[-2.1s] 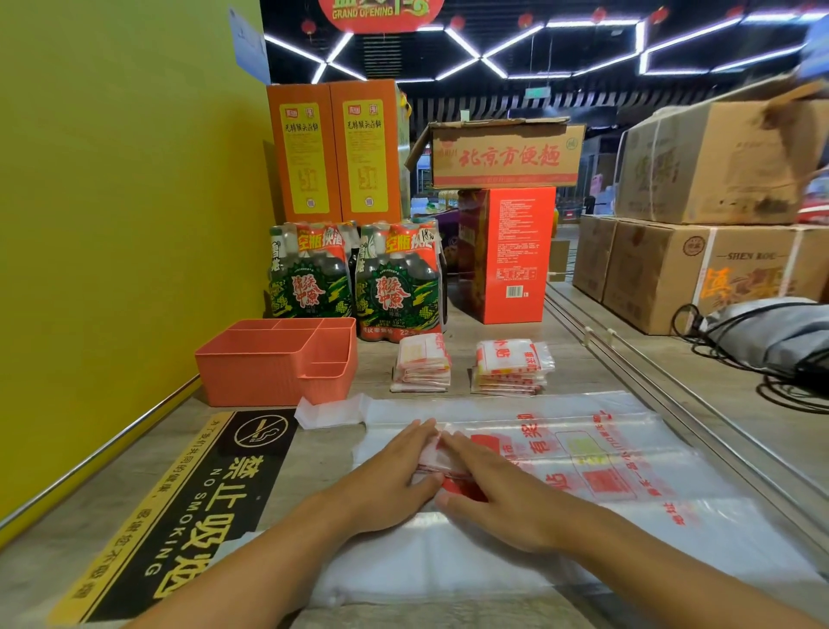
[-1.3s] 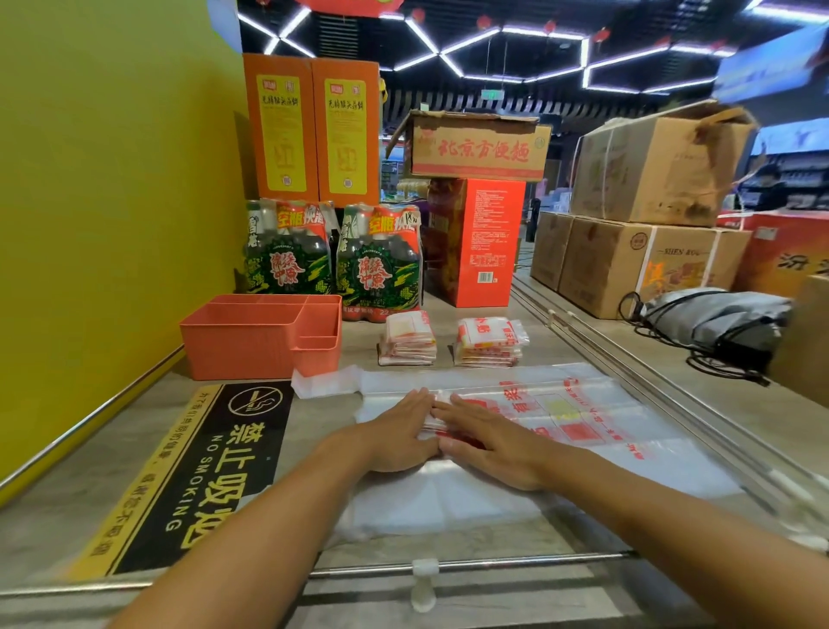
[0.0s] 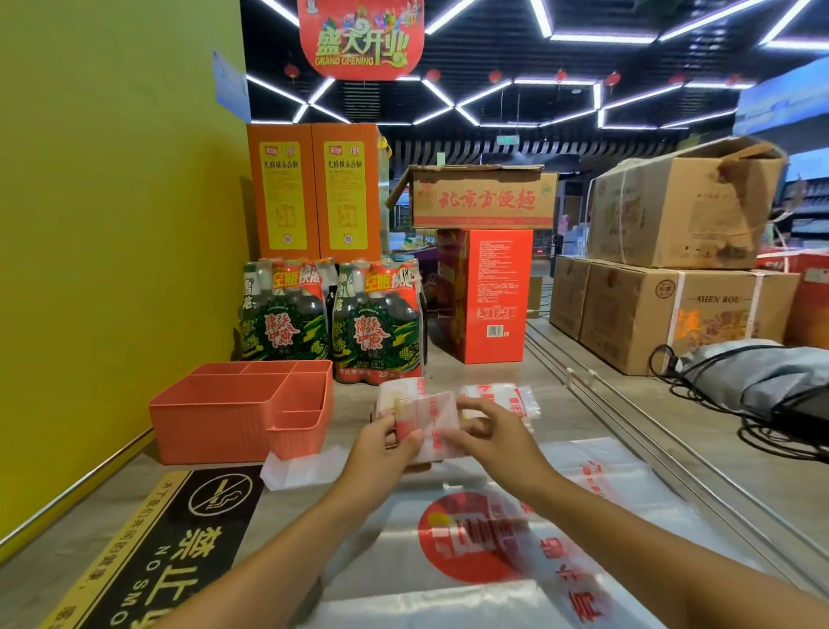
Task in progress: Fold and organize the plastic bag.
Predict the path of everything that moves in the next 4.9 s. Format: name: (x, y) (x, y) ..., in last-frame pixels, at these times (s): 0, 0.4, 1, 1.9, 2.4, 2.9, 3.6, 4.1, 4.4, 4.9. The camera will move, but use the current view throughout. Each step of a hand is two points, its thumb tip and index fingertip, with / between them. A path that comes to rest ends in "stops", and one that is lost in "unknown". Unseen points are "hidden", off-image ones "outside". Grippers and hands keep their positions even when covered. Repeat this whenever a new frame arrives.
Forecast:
small folded white and red plastic bag: (427, 424) (407, 370) (403, 397) (402, 409) (401, 395) stops
white plastic bag with red logo: (499, 551) (499, 551) (499, 551) (499, 551) (499, 551) (499, 551) (503, 569) (497, 569) (496, 558) (492, 562)
left hand: (419, 435)/(425, 417) (396, 381)/(379, 347) (387, 398)/(395, 389) (393, 423)/(396, 397) (391, 415)/(399, 369) (390, 502)/(407, 442) outside/(470, 615) (431, 624)/(448, 608) outside/(449, 598) (415, 621)/(444, 582)
right hand: (443, 432)/(446, 406) (421, 379)/(430, 357) (419, 397)/(409, 394) (416, 431)/(414, 404) (416, 420)/(401, 370) (458, 484)/(430, 438) outside/(455, 608) outside/(461, 615) (494, 625)/(469, 601) (498, 623)/(469, 591)

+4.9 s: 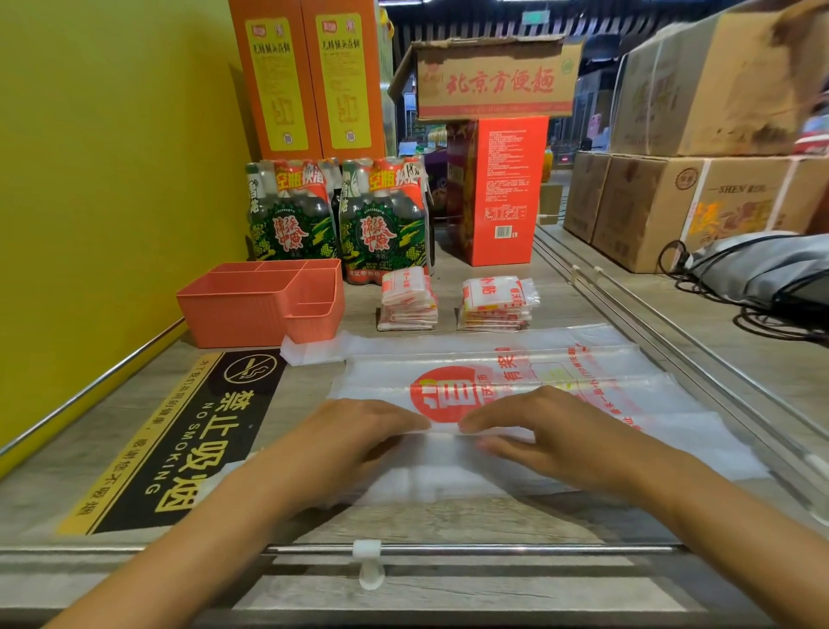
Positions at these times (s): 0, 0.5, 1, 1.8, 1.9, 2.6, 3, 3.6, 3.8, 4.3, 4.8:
white plastic bag with red logo: (479, 405) (473, 399) (499, 329) (467, 406) (464, 423) (457, 436) (458, 428) (456, 425) (468, 425) (459, 426) (449, 420)
left hand: (412, 443)/(438, 419) (366, 424)/(420, 392) (363, 312)/(437, 235) (341, 349)/(409, 325) (331, 376)/(399, 357) (417, 432)/(433, 402) (386, 381)/(409, 366) (430, 408)/(440, 377) (421, 407)/(418, 374) (427, 516)/(452, 436) (355, 433)/(383, 422)
right hand: (479, 442)/(458, 425) (555, 415)/(513, 396) (626, 308)/(592, 226) (554, 351)/(516, 329) (554, 376)/(516, 355) (495, 426)/(480, 400) (509, 386)/(496, 363) (479, 409)/(474, 377) (545, 410)/(532, 383) (505, 517)/(465, 442) (532, 435)/(509, 428)

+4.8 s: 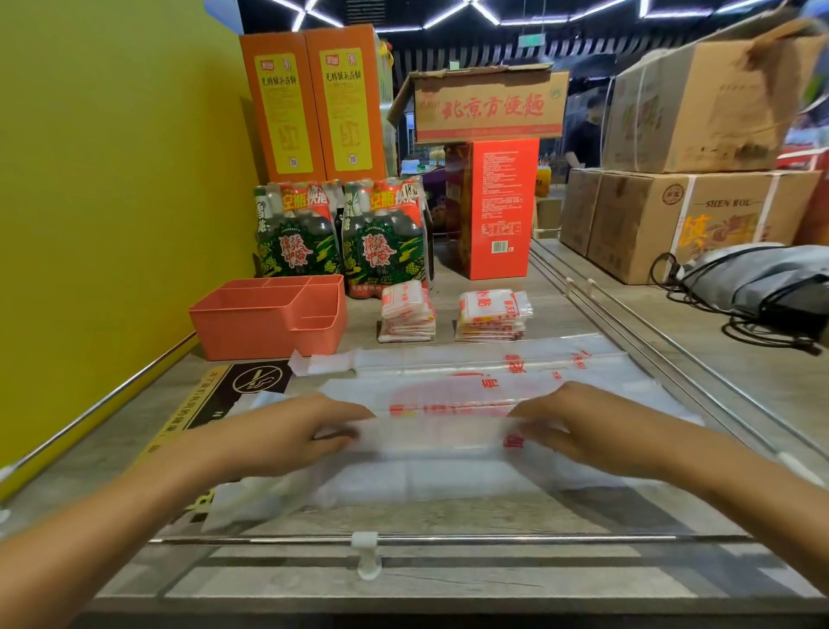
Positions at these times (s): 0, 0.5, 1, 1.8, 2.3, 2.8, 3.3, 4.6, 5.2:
white plastic bag with red logo: (447, 428) (424, 404) (443, 403) (469, 403) (452, 404) (445, 403) (434, 390) (453, 396) (434, 388)
left hand: (355, 437)/(382, 427) (282, 392)/(312, 360) (407, 450)/(428, 421) (417, 438)/(423, 431) (394, 436)/(419, 397) (349, 402)/(357, 408) (339, 375)/(359, 346) (410, 418)/(420, 403) (410, 400)/(426, 386)
right hand: (521, 437)/(500, 431) (527, 407)/(505, 356) (461, 446)/(436, 420) (652, 418)/(599, 406) (510, 426)/(483, 394) (539, 396)/(531, 402) (514, 379)/(488, 336) (486, 405)/(484, 382) (460, 394)/(443, 389)

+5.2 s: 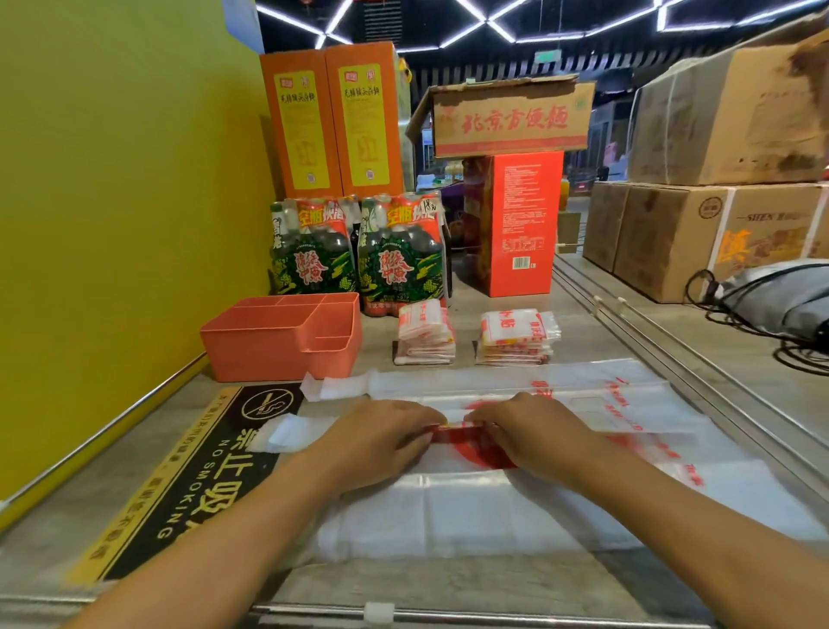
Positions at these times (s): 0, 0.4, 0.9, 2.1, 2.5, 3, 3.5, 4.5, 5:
white plastic bag with red logo: (456, 420) (454, 419) (458, 431) (515, 428) (520, 430) (524, 431) (530, 433) (535, 433) (522, 419)
left hand: (430, 434)/(447, 417) (411, 437)/(441, 417) (326, 430)/(358, 399) (418, 417)/(416, 387) (394, 437)/(403, 429) (405, 462)/(416, 426) (398, 455)/(395, 404) (411, 413)/(402, 400) (395, 411)/(389, 375)
right hand: (484, 428)/(466, 421) (468, 445)/(452, 428) (475, 447)/(463, 437) (460, 466)/(444, 432) (462, 467)/(447, 429) (460, 470)/(443, 426) (436, 479)/(420, 428) (429, 478)/(416, 426) (479, 444)/(462, 422)

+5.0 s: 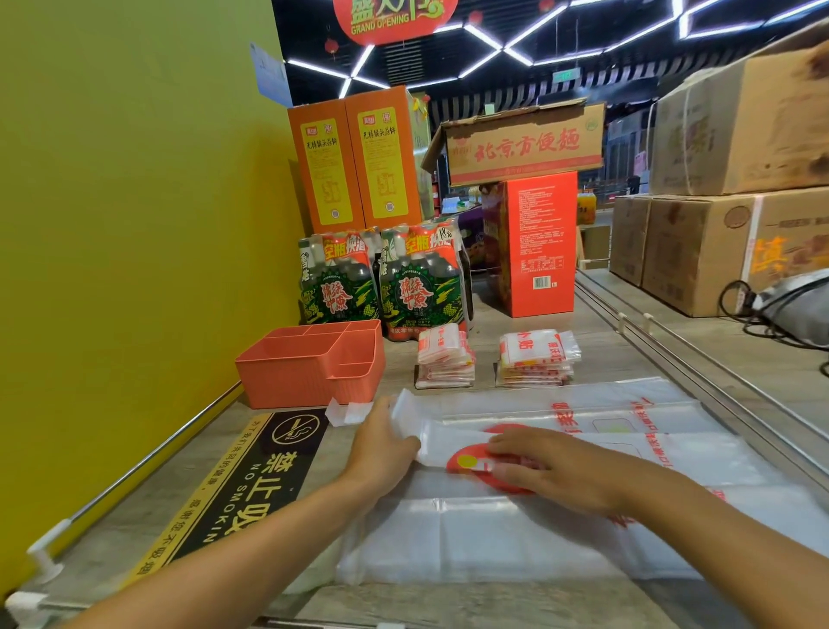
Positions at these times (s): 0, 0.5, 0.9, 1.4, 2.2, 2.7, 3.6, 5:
white plastic bag with red logo: (538, 442) (565, 451) (568, 454) (573, 450) (565, 450) (494, 442) (502, 444) (519, 443)
left hand: (412, 436)/(406, 400) (463, 452)/(479, 421) (469, 464)/(482, 439) (454, 455)/(443, 420) (438, 435)/(425, 414) (401, 425)/(403, 400) (471, 459)/(465, 419) (465, 470)/(454, 426)
right hand: (492, 468)/(477, 446) (495, 479)/(475, 455) (509, 457)/(494, 415) (497, 486)/(494, 460) (496, 492)/(483, 437) (496, 485)/(486, 424) (491, 484)/(491, 455) (478, 494)/(476, 439)

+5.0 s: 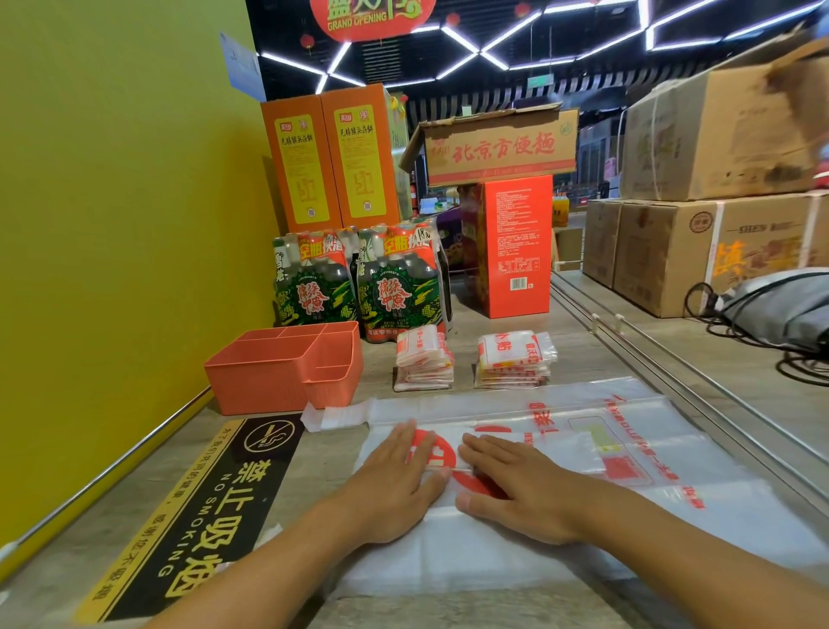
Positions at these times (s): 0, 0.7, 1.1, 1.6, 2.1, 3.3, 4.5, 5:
white plastic bag with red logo: (499, 445) (474, 436) (437, 447) (446, 451) (434, 445) (416, 414) (454, 446) (509, 336)
left hand: (445, 474)/(433, 428) (427, 431)/(436, 426) (394, 414)/(409, 386) (439, 471)/(444, 424) (422, 451)/(398, 416) (395, 436)/(424, 408) (435, 455)/(451, 435) (483, 349)/(496, 349)
right hand: (458, 498)/(456, 442) (449, 499)/(443, 432) (456, 503)/(447, 450) (457, 494)/(451, 437) (447, 498)/(438, 444) (448, 500)/(437, 450) (464, 476)/(455, 439) (539, 351)/(518, 341)

